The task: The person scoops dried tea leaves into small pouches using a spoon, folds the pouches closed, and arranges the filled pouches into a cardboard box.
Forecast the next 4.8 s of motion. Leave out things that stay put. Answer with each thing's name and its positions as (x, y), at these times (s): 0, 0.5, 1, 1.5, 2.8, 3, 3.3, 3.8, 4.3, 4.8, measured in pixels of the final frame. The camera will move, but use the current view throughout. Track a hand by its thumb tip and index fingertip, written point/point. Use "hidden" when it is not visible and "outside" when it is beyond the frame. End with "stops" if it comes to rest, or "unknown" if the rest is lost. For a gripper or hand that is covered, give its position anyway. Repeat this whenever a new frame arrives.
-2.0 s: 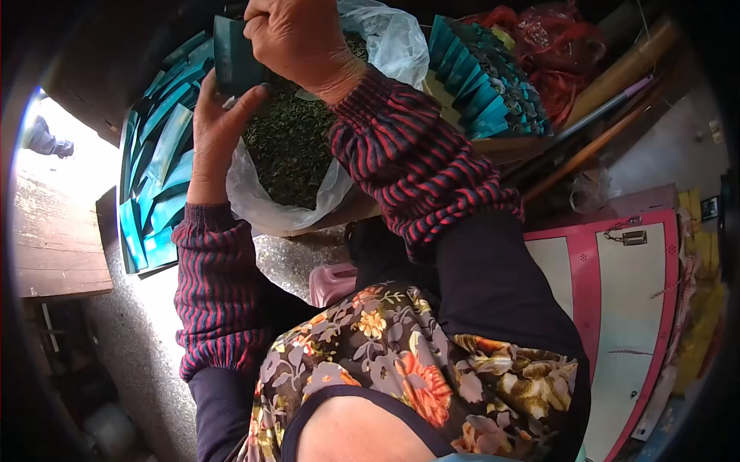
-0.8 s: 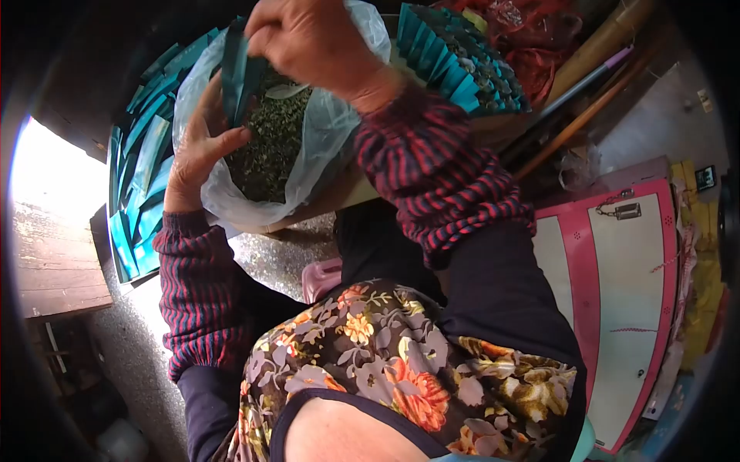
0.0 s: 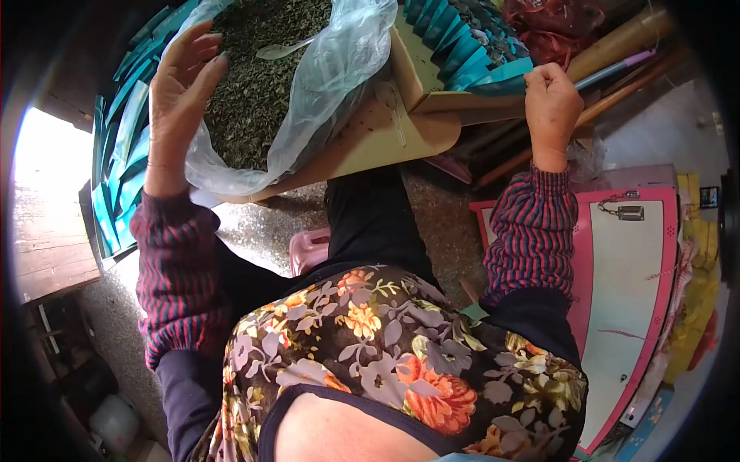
teal foil tea pouch: (499, 76) (505, 70) (510, 70) (510, 71) (494, 75) (489, 76) (487, 79) stops
left hand: (229, 63)/(215, 23) (452, 27)/(441, 26) (458, 25)/(440, 14) (463, 28)/(448, 16) (464, 24)/(448, 24) (465, 23)/(448, 24) (468, 25)/(447, 25) (482, 36)/(446, 20) stops
right hand: (534, 72)/(535, 76) (533, 70)/(533, 73) (535, 73)/(538, 76) (536, 74)/(536, 75) (514, 77)/(517, 78) (508, 79)/(511, 80) (502, 82)/(505, 85) (497, 85)/(499, 88) (497, 92)/(502, 82) (523, 76)/(532, 68)

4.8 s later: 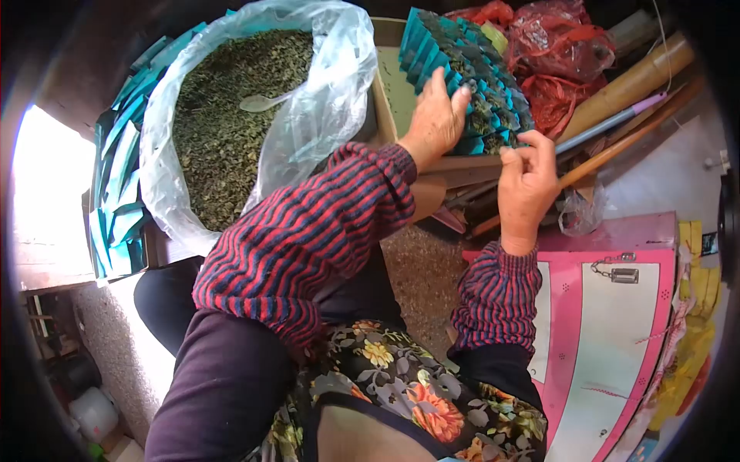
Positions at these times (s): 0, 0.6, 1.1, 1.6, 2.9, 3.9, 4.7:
teal foil tea pouch: (121, 162) (121, 162) (121, 162) (121, 162) (121, 162) (121, 162) (123, 117)

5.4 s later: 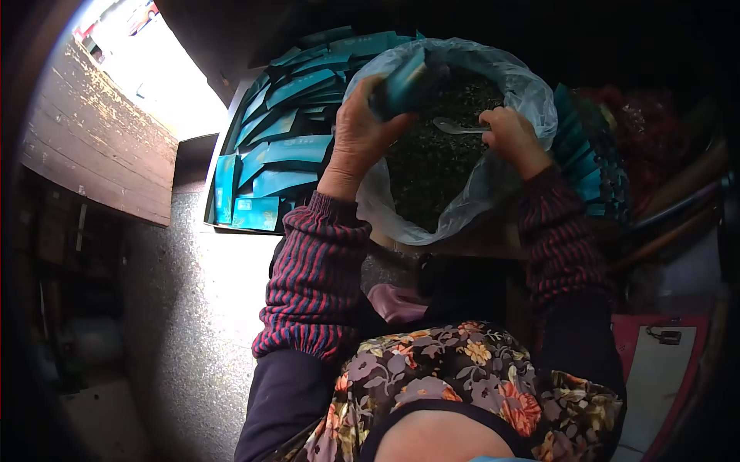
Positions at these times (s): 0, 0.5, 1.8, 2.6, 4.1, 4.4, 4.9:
teal foil tea pouch: (407, 83) (397, 80) (385, 77) (416, 101) (408, 89) (406, 90) (410, 94)
small clear plastic spoon: (459, 128) (454, 126) hidden (476, 83) hidden (427, 113) (470, 61)
left hand: (411, 117)/(386, 79) (401, 112)/(372, 78) (388, 109)/(358, 75) (413, 131)/(394, 94) (407, 120)/(381, 89) stops
right hand: (491, 130)/(484, 117) (486, 123)/(483, 119) (429, 106)/(425, 115) (500, 72)/(491, 75) (423, 106)/(421, 117) (445, 101)/(436, 106) (500, 47)/(490, 51)

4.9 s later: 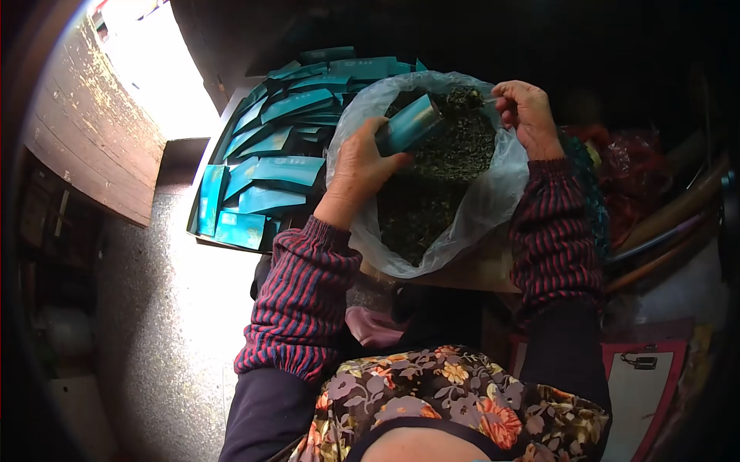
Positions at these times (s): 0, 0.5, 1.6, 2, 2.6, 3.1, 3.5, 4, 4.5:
small clear plastic spoon: (476, 102) (442, 99) (417, 152) (457, 120) (444, 100) (429, 95) (469, 101) (439, 165) (439, 165)
right hand: (505, 87)/(495, 90) (450, 83)/(443, 90) (428, 137)/(419, 144) (477, 108)/(468, 111) (459, 72)/(448, 83) (446, 72)/(441, 77) (505, 92)/(493, 88) (435, 119)/(434, 108) (436, 102)/(429, 101)

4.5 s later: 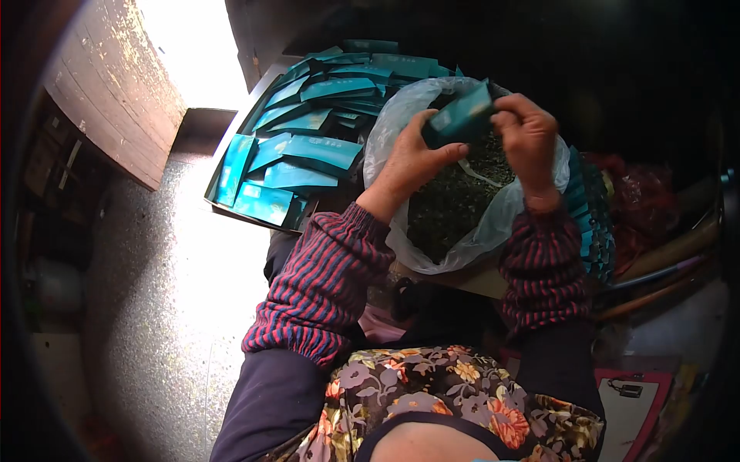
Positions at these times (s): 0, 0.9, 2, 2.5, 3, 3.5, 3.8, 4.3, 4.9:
teal foil tea pouch: (460, 115) (459, 134) (452, 131) (452, 131) (450, 132) (518, 137) (607, 163) (606, 157) (559, 144)
left hand: (461, 153)/(429, 109) (463, 175)/(462, 139) (465, 171)/(463, 147) (463, 165)/(460, 144) (458, 163)/(456, 152) (467, 173)/(454, 135) (469, 171)/(459, 136) (460, 172)/(454, 141) (464, 180)/(457, 146)
right hand: (499, 109)/(493, 107) (496, 133)/(491, 130) (471, 150)/(468, 118) (469, 145)/(466, 115) (488, 132)/(486, 121) (546, 135)/(547, 136) (634, 169)/(634, 170) (625, 163)/(624, 163) (574, 140)/(570, 140)

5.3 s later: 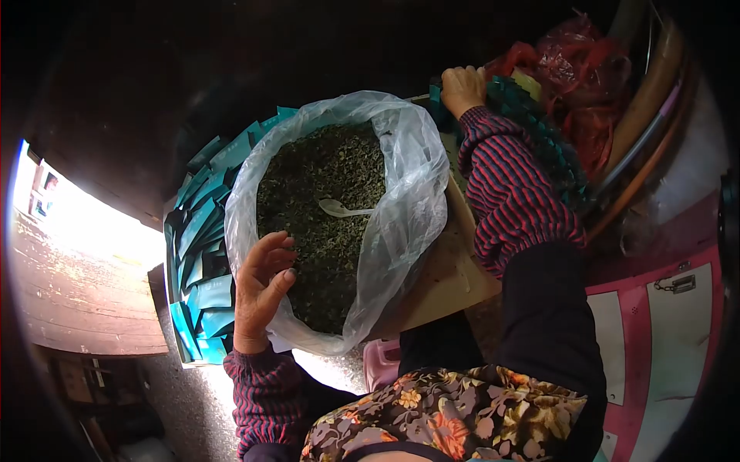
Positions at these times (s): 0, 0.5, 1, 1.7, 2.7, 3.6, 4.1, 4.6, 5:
left hand: (296, 274)/(282, 235) (296, 278)/(283, 237) (298, 276)/(283, 238) (299, 277)/(287, 237) (303, 275)/(292, 239) (302, 275)/(293, 241) (301, 275)/(292, 240) (298, 274)/(289, 241) (253, 268)/(239, 242)
right hand: (451, 83)/(449, 85) (421, 85)/(413, 68) (418, 114)/(419, 91) (424, 127)/(415, 109) (429, 130)/(430, 134) (487, 223)/(484, 209) (494, 215)/(499, 214) (492, 221)/(492, 219) (344, 190)/(328, 168)

